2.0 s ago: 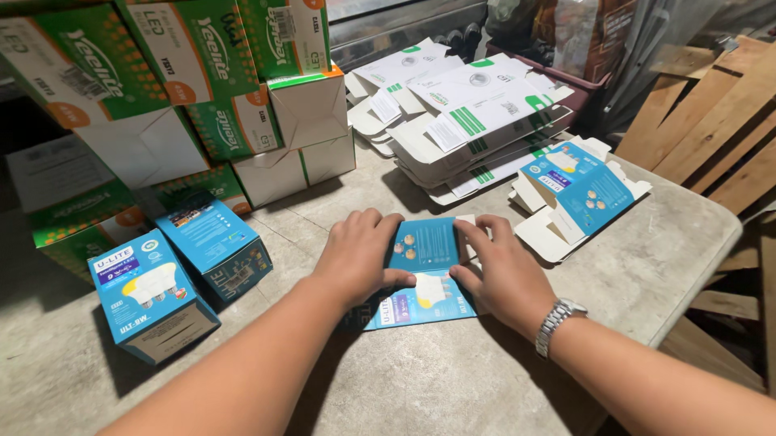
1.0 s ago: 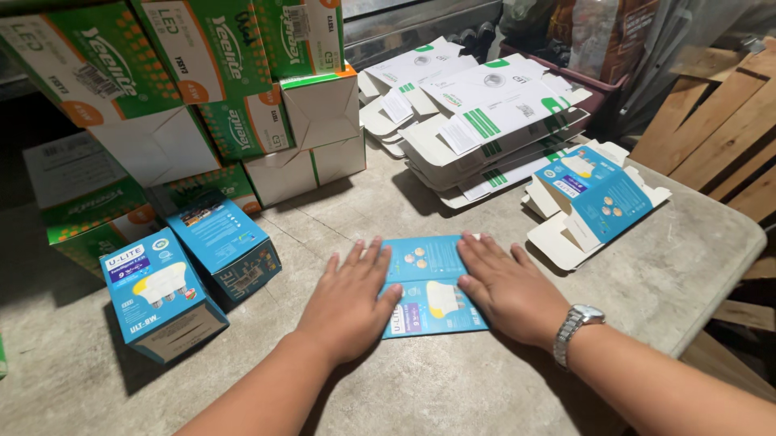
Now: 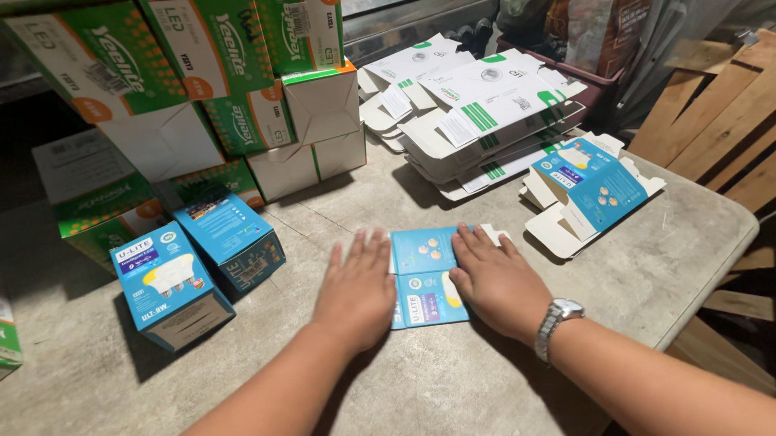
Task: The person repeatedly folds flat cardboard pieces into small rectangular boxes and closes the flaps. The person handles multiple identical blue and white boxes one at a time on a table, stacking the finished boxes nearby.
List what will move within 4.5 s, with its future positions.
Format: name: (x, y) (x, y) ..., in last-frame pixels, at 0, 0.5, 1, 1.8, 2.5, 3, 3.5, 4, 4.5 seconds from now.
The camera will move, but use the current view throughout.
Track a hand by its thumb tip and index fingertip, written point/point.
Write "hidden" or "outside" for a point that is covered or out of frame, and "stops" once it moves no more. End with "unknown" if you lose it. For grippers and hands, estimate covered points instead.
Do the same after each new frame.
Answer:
blue and white light bulb carton: (423, 276) (420, 281) (425, 281) (432, 275) (429, 255) (421, 278) (421, 275) (417, 275) (419, 285)
left hand: (395, 272)/(389, 228) (409, 284)/(399, 244) (411, 281)/(410, 242) (403, 274)/(407, 225) (433, 268)/(413, 227) (422, 276)/(400, 228) (427, 273)/(420, 239) (380, 253)/(371, 218) (405, 272)/(401, 239)
right hand: (454, 273)/(457, 236) (440, 289)/(448, 244) (430, 299)/(427, 256) (464, 284)/(489, 263) (464, 226)/(493, 212) (458, 253)/(464, 218) (435, 285)/(437, 244) (453, 263)/(459, 226) (445, 280)/(449, 238)

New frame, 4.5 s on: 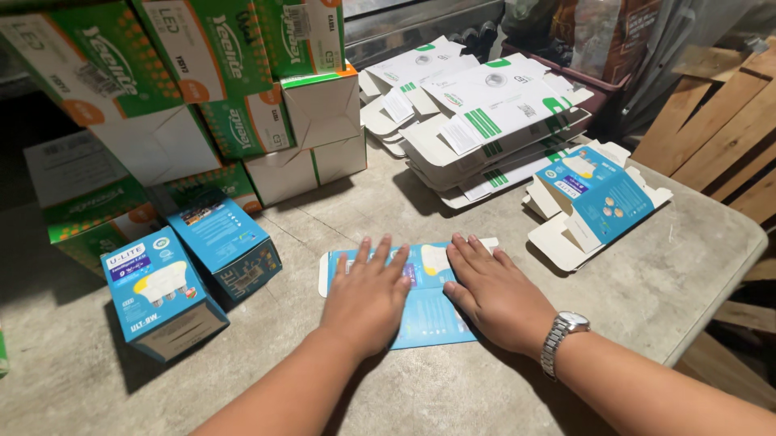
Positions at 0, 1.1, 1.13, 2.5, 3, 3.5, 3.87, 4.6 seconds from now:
blue and white light bulb carton: (422, 292) (418, 291) (418, 291) (418, 289) (422, 282) (428, 280) (440, 276) (423, 276)
left hand: (408, 278)/(405, 244) (394, 285)/(368, 240) (398, 284)/(376, 240) (420, 298)/(415, 258) (417, 304)/(375, 245) (425, 347)/(418, 242) (437, 306)/(417, 249) (422, 271)/(412, 232)
right hand: (448, 288)/(453, 244) (451, 287)/(458, 245) (450, 286)/(456, 244) (427, 307)/(424, 264) (472, 283)/(476, 243) (488, 281)/(499, 254) (496, 250)/(508, 222) (463, 268)/(461, 230)

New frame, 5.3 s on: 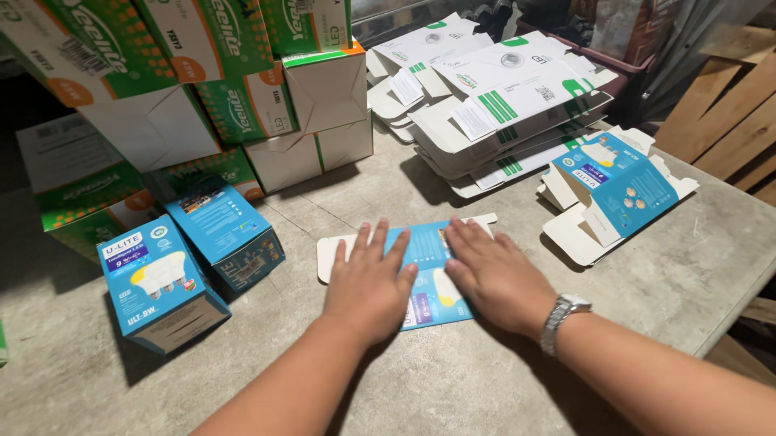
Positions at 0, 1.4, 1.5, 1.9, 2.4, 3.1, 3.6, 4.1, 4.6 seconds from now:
blue and white light bulb carton: (424, 271) (429, 283) (427, 286) (420, 284) (418, 287) (424, 286) (428, 286) (419, 286) (420, 287)
left hand: (413, 268)/(403, 230) (424, 281)/(418, 241) (406, 273)/(395, 233) (372, 271)/(358, 233) (372, 272)/(359, 234) (386, 262)/(365, 226) (416, 294)/(387, 242) (407, 302)/(366, 239) (408, 302)/(365, 243)
right hand: (450, 267)/(451, 228) (437, 292)/(436, 247) (441, 292)/(442, 248) (423, 291)/(420, 247) (458, 283)/(459, 241) (460, 296)/(465, 249) (459, 295)/(464, 249) (414, 315)/(412, 269) (433, 295)/(435, 250)

